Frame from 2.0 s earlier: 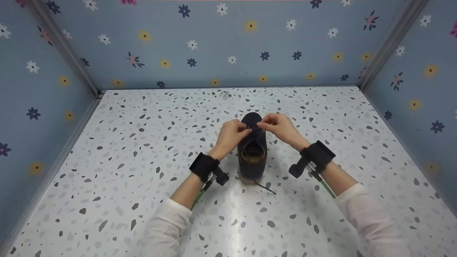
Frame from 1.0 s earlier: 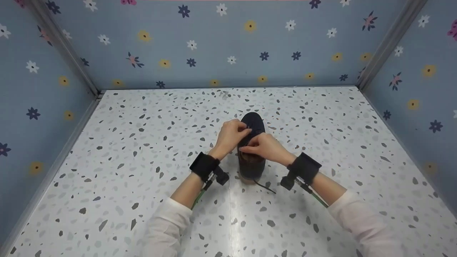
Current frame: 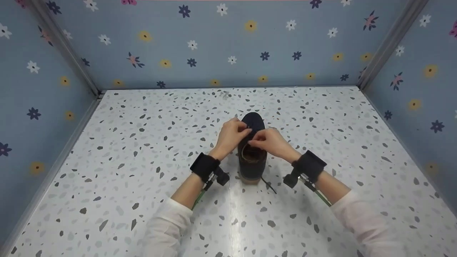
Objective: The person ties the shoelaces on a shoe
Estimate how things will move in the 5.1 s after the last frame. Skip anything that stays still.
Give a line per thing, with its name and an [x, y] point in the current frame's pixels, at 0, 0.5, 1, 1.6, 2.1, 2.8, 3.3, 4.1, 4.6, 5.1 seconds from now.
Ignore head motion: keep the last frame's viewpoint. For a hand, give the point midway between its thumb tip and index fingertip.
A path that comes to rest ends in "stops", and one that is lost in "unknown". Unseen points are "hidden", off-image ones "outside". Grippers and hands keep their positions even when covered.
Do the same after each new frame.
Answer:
right hand: [246, 140] [251, 136] [253, 130] [251, 130] [251, 129] [251, 127] [250, 128] [249, 125] [250, 124] [252, 121]

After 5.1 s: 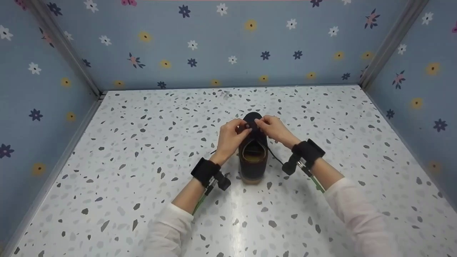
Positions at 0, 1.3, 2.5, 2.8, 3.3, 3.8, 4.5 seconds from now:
left hand: [244, 125] [236, 127] [231, 130] [237, 126] [237, 130] [232, 131] [227, 130]
right hand: [252, 121] [258, 121] [262, 120] [262, 119] [264, 120] stops

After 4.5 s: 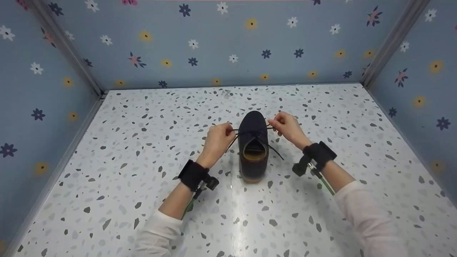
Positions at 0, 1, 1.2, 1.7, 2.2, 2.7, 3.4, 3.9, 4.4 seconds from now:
left hand: [228, 129] [232, 131] [232, 132] [231, 136] [230, 136] [229, 138] [228, 140] stops

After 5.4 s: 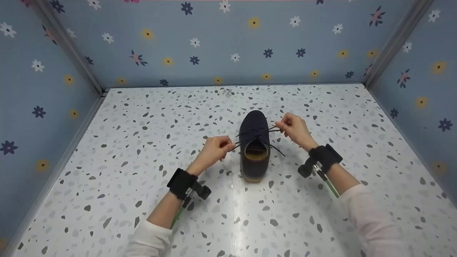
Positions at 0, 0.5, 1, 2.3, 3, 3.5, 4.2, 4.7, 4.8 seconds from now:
left hand: [228, 144] [227, 146] [224, 147] [223, 148] [222, 147] [223, 144] [232, 133] [235, 130] [238, 127]
right hand: [273, 121] [275, 121] [276, 122] [277, 124] [277, 123] [276, 123] [268, 125] [253, 130] [253, 130]

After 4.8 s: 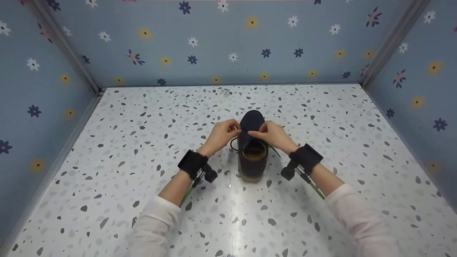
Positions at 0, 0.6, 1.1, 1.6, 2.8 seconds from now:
left hand: [236, 127] [249, 127] [246, 129] stops
right hand: [251, 130] [253, 133] [258, 129] [261, 126] [269, 133]

